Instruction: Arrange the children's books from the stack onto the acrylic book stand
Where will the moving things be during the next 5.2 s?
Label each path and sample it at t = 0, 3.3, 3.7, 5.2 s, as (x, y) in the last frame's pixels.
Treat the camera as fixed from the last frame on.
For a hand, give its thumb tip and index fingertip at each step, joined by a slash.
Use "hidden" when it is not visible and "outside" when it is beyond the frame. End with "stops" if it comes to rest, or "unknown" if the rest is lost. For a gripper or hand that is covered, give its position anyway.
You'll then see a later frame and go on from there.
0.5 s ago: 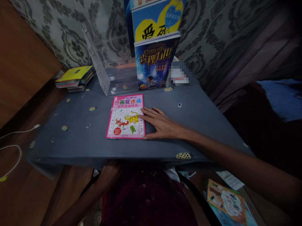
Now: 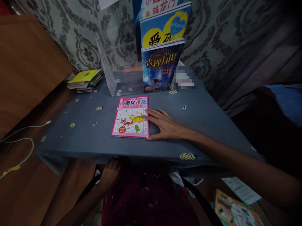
left hand: (118, 171)/(122, 166) (171, 219)/(193, 215) (107, 120)/(129, 120) (123, 106)/(124, 101)
right hand: (147, 140)/(141, 116) (149, 140)/(142, 117) (149, 140)/(141, 116) (134, 131)/(127, 123)

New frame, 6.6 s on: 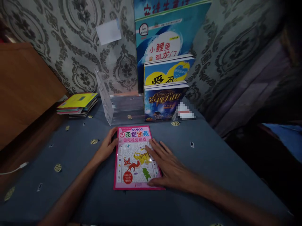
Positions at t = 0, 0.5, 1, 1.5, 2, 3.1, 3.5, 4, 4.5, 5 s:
pink picture book with fox and tiger: (136, 156) (136, 157) (137, 142) (138, 158) (137, 158) (137, 158) (137, 158) (140, 147) (138, 116) (131, 116)
left hand: (118, 137)/(118, 127) (123, 153)/(126, 141) (118, 144)/(123, 132) (122, 156)/(130, 151) (124, 158)/(131, 153) (120, 157)/(130, 150) (122, 159)/(130, 150) (123, 153)/(129, 145) (119, 117)/(124, 120) (114, 112)/(120, 119)
right hand: (148, 184)/(144, 147) (149, 185)/(145, 145) (155, 145)/(149, 136) (159, 152)/(149, 150) (129, 147)/(120, 138) (132, 203)/(118, 184) (163, 213)/(148, 171) unknown

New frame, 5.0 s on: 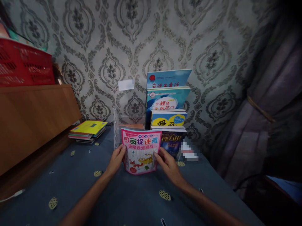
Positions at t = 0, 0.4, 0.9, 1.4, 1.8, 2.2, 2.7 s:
pink picture book with fox and tiger: (141, 151) (131, 110) (127, 75) (123, 84) (127, 85) (128, 90) (129, 96)
left hand: (127, 146)/(129, 151) (113, 104)/(116, 111) (108, 70)/(111, 77) (109, 82)/(112, 87) (113, 80)/(116, 85) (117, 84)/(119, 90) (118, 89)/(121, 95)
right hand: (154, 153)/(152, 154) (144, 114)/(143, 115) (144, 78)/(137, 76) (139, 86)/(137, 88) (141, 79)/(138, 72) (142, 73)/(137, 66) (140, 77)/(136, 78)

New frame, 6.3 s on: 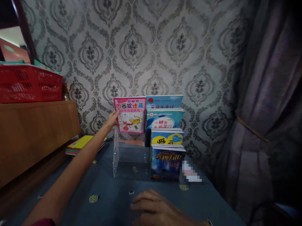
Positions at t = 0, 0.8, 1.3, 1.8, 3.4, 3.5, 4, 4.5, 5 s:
yellow book with red edge: (84, 142) (84, 142) (84, 142) (84, 142) (88, 143) (87, 146) (81, 177) (81, 197) (89, 215)
left hand: (121, 108)/(122, 113) (120, 107)/(123, 113) (120, 107)/(122, 113) (121, 107)/(120, 113) (90, 153)/(92, 150) (88, 156)/(91, 153) (79, 203)/(86, 192) (71, 187)/(70, 178) (76, 202)/(75, 191)

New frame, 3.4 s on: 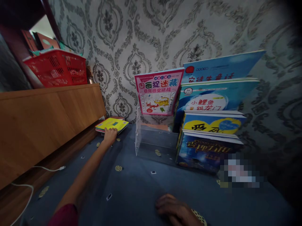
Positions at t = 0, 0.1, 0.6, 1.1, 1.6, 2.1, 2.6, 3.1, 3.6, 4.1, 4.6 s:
yellow book with red edge: (112, 124) (111, 126) (108, 151) (109, 166) (116, 180) (158, 210) (178, 221) stops
left hand: (115, 133)/(116, 131) (113, 135)/(116, 133) (108, 170)/(113, 163) (101, 157)/(100, 150) (106, 169)/(104, 160) (138, 192)/(135, 179) (148, 193)/(153, 185) (148, 192)/(153, 182) (149, 192)/(153, 182) (145, 183)/(149, 179) outside/(145, 224)

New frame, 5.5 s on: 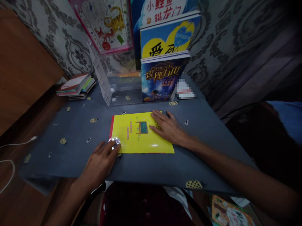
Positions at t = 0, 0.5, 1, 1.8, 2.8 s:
left hand: (114, 153)/(121, 146) (114, 152)/(121, 146) (123, 156)/(124, 147) (138, 124)/(139, 118) (135, 125)/(140, 121)

